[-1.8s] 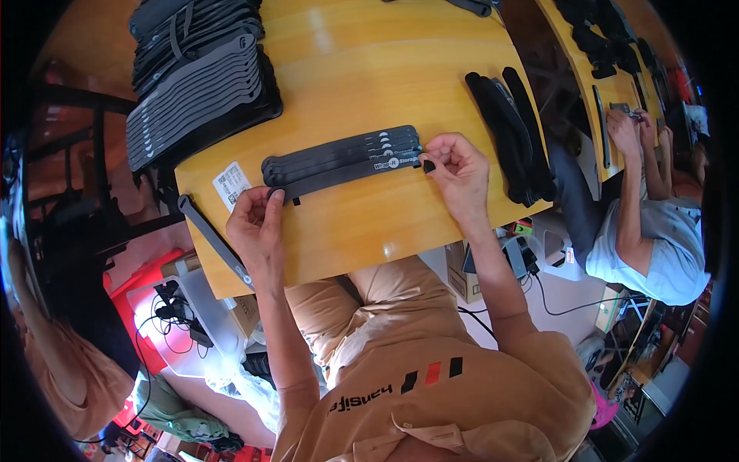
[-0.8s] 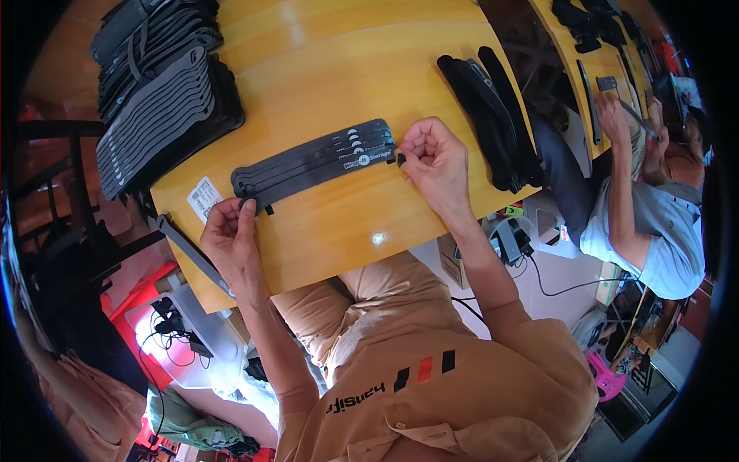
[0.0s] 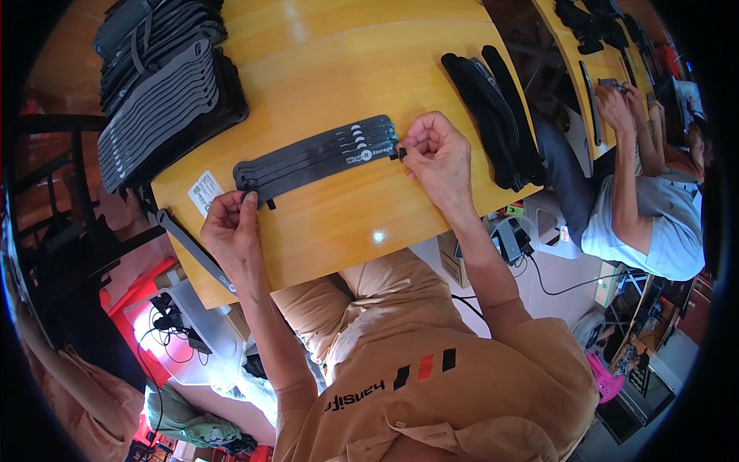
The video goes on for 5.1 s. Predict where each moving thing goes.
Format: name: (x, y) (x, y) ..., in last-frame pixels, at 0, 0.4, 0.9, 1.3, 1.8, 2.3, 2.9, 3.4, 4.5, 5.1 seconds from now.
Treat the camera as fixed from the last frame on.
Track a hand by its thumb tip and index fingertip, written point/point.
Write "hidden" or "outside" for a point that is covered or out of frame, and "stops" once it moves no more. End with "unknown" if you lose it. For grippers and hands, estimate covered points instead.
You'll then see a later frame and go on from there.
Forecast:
thin stuck-together stack of gray straps: (195, 251) (195, 251) (195, 251) (195, 251) (195, 251) (195, 251) (195, 251) (195, 251) (217, 295) (261, 312)
left hand: (252, 194)/(247, 197) (252, 192)/(247, 194) (253, 191)/(249, 194) (252, 190)/(247, 192) (254, 184)/(245, 185) (290, 187)/(252, 163) (308, 209)/(263, 184) (301, 311)/(290, 307) (276, 313)/(272, 304) (313, 339)/(322, 321)
right hand: (402, 147)/(411, 138) (401, 146)/(411, 136) (401, 145)/(410, 139) (402, 143)/(409, 138) (400, 138)/(405, 134) (397, 144)/(395, 124) (402, 198)/(409, 131) outside (327, 300)/(303, 295) (262, 304)/(254, 295)

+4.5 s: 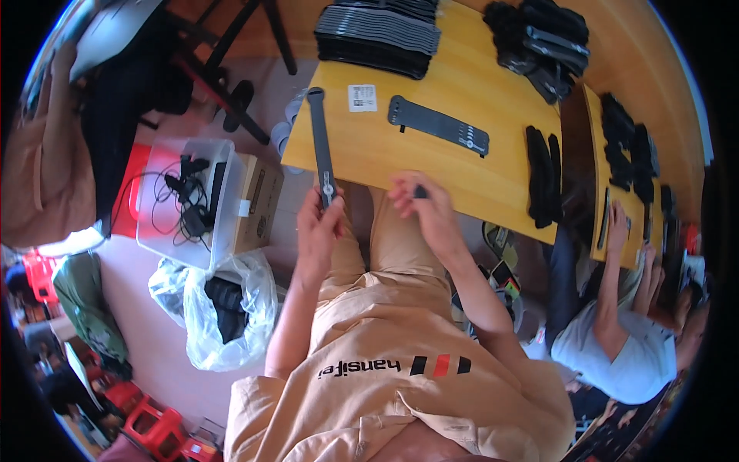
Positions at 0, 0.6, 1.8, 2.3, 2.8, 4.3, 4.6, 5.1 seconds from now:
thin stuck-together stack of gray straps: (322, 148) (368, 168) (347, 169) (348, 166) (350, 165) (369, 172) (367, 166) (361, 158)
left hand: (345, 201)/(343, 195) (376, 226)/(388, 221) (382, 211)/(377, 211) (388, 210)/(382, 211) (386, 208)/(381, 213) (387, 218)/(377, 229) (379, 210)/(375, 222) (369, 206)/(373, 215)
right hand: (415, 197)/(402, 181) (366, 168)/(355, 166) (400, 222)/(398, 216) (406, 219)/(400, 211) (406, 222)/(401, 215) (396, 219)/(398, 216) (388, 212)/(392, 209) (379, 209)/(382, 204)

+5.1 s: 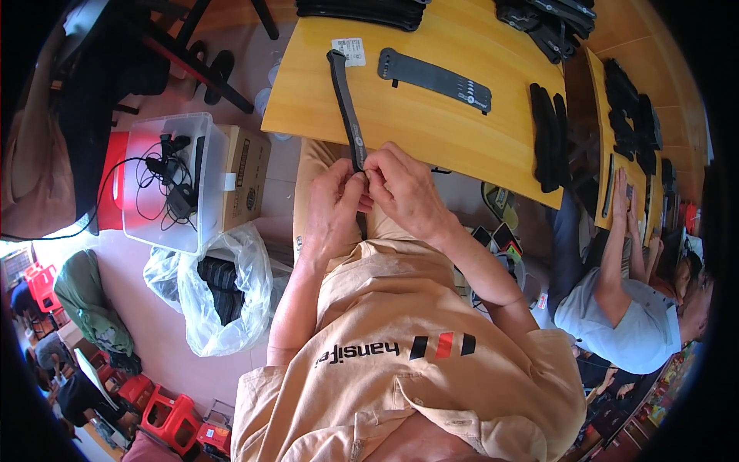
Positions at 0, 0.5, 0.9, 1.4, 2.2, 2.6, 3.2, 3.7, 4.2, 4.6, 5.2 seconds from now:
thin stuck-together stack of gray straps: (350, 118) (353, 118) (354, 107) (338, 116) (335, 117) (330, 114) (327, 111) (324, 109) (329, 106) (338, 105) (345, 121)
left hand: (361, 172)/(366, 181) (354, 173)/(359, 184) (351, 173)/(362, 178) (356, 170)/(364, 177) (359, 169)/(363, 179) (361, 164)/(364, 174) (361, 153)/(363, 169) (359, 152)/(359, 170) (358, 149)/(349, 165) (355, 149)/(348, 170) (358, 163)/(345, 183)
right hand: (373, 174)/(376, 169) (368, 180)/(369, 172) (370, 177)/(369, 164) (375, 171)/(364, 156) (375, 169)/(369, 159) (369, 168)/(369, 153) (374, 152)/(369, 147) (372, 150)/(372, 147) (374, 145)/(371, 139) (375, 152)/(372, 144) (370, 168)/(376, 171)

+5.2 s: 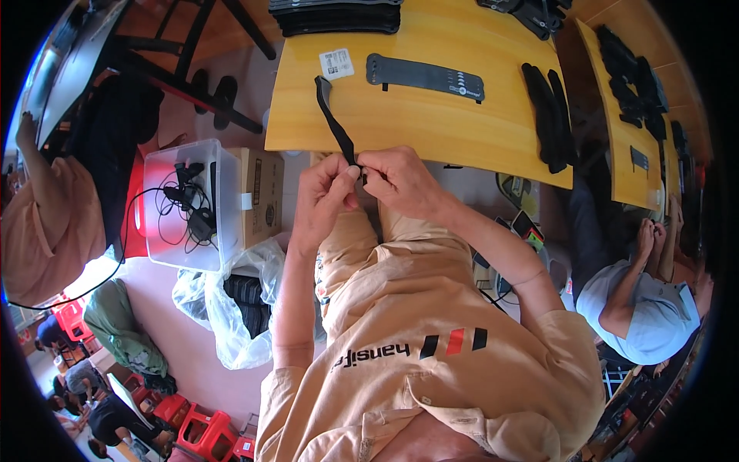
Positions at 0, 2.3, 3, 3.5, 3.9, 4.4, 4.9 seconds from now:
gray hook-and-loop strap with white logo: hidden (456, 181) (456, 187) (427, 133) (425, 101) stops
thin stuck-together stack of gray straps: (339, 132) (258, 119) (304, 96) stops
left hand: (356, 170)/(346, 191) (251, 175)/(274, 187) (423, 164)/(416, 146) (383, 135)/(383, 134) (369, 93)/(367, 94) (365, 88)/(362, 90) (367, 85)/(363, 87)
right hand: (368, 173)/(374, 175) (483, 197)/(481, 196) (469, 188)/(462, 178) (488, 142)/(486, 135) (483, 119)/(482, 111) (479, 115)/(484, 105) (482, 114)/(488, 109)

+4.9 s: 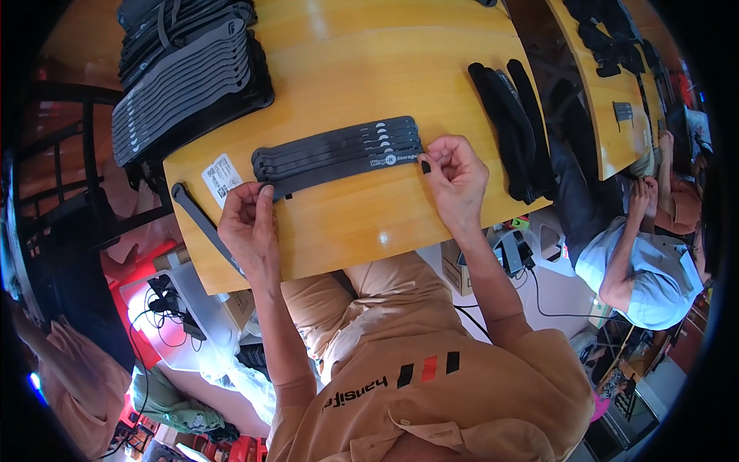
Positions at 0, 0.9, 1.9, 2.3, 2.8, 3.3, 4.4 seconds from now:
thin stuck-together stack of gray straps: (206, 226) (206, 226) (206, 226) (206, 226) (206, 226) (206, 226) (229, 249)
left hand: (267, 187)/(264, 189) (264, 186)/(262, 187) (265, 184)/(262, 188) (265, 182)/(257, 183) (315, 178)/(279, 144) (363, 176)/(322, 124) (262, 293)/(277, 274)
right hand: (422, 156)/(430, 149) (419, 156)/(428, 148) (419, 155)/(429, 149) (420, 154)/(427, 149) (412, 153)/(416, 124) (370, 174)/(375, 124) (284, 280)/(266, 276)

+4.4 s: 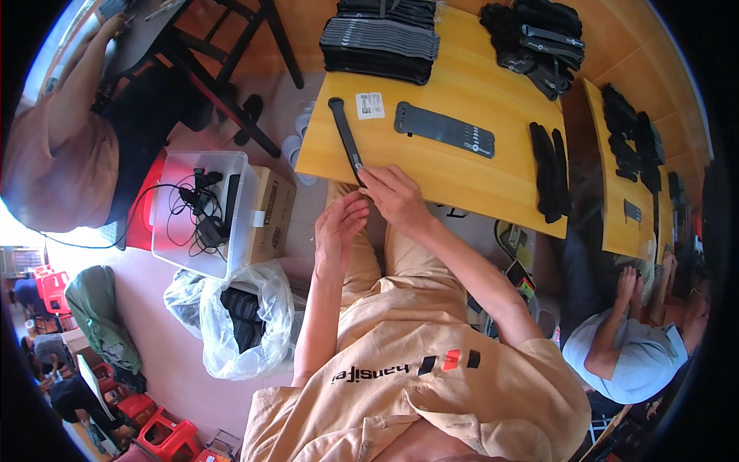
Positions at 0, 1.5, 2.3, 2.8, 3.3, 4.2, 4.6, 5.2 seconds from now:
thin stuck-together stack of gray straps: (349, 142) (368, 169) (387, 172) (369, 178) (365, 170) (371, 170) (383, 164) (384, 170)
left hand: (340, 196)/(356, 194) (407, 211)/(400, 206) (402, 210)/(400, 216) (396, 221)/(391, 227) (385, 219)/(388, 224) (386, 211)/(384, 223) (384, 209)/(376, 219) (376, 217)/(369, 231)
right hand: (369, 192)/(365, 174) (426, 227)/(422, 221) (417, 228)/(415, 222) (408, 219)/(404, 213) (395, 223)/(400, 217) (395, 214)/(396, 208) (399, 206)/(397, 201) (387, 226)/(398, 211)

